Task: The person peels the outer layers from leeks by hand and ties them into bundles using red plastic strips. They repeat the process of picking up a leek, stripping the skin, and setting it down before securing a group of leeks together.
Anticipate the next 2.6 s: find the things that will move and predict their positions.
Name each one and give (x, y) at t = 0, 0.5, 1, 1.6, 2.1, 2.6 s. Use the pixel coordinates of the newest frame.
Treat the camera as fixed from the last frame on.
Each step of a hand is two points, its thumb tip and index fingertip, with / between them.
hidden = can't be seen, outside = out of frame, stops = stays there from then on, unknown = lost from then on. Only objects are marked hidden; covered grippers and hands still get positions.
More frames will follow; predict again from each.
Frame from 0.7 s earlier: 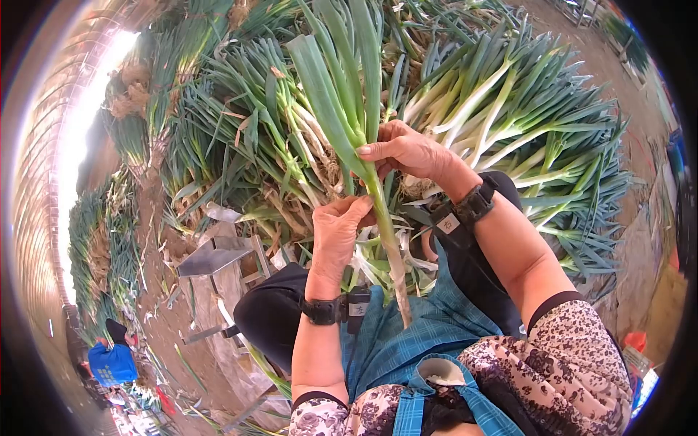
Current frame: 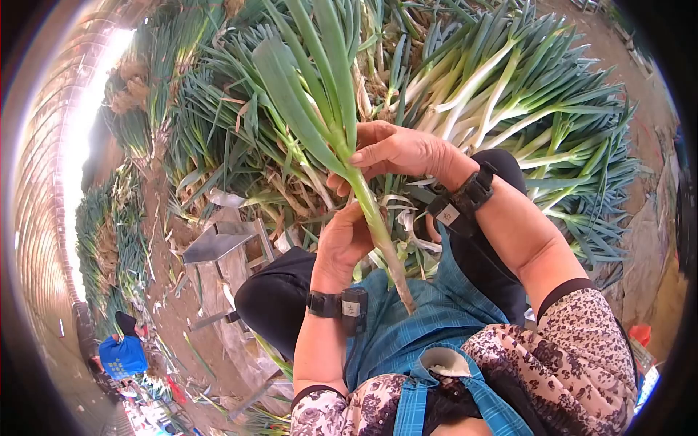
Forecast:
leek with green leaves and white stalk: (346, 159) (351, 124) (406, 111) (443, 96) (267, 197) outside
left hand: (360, 199)/(372, 200) (346, 203)/(340, 198) (399, 203)/(409, 196) (355, 303)/(364, 307) (332, 304)/(304, 289) outside
right hand: (350, 156)/(328, 151) (348, 122)/(342, 107) (405, 75)/(395, 77) (454, 48)/(449, 51) (251, 116)/(243, 116) (331, 161)/(336, 166)

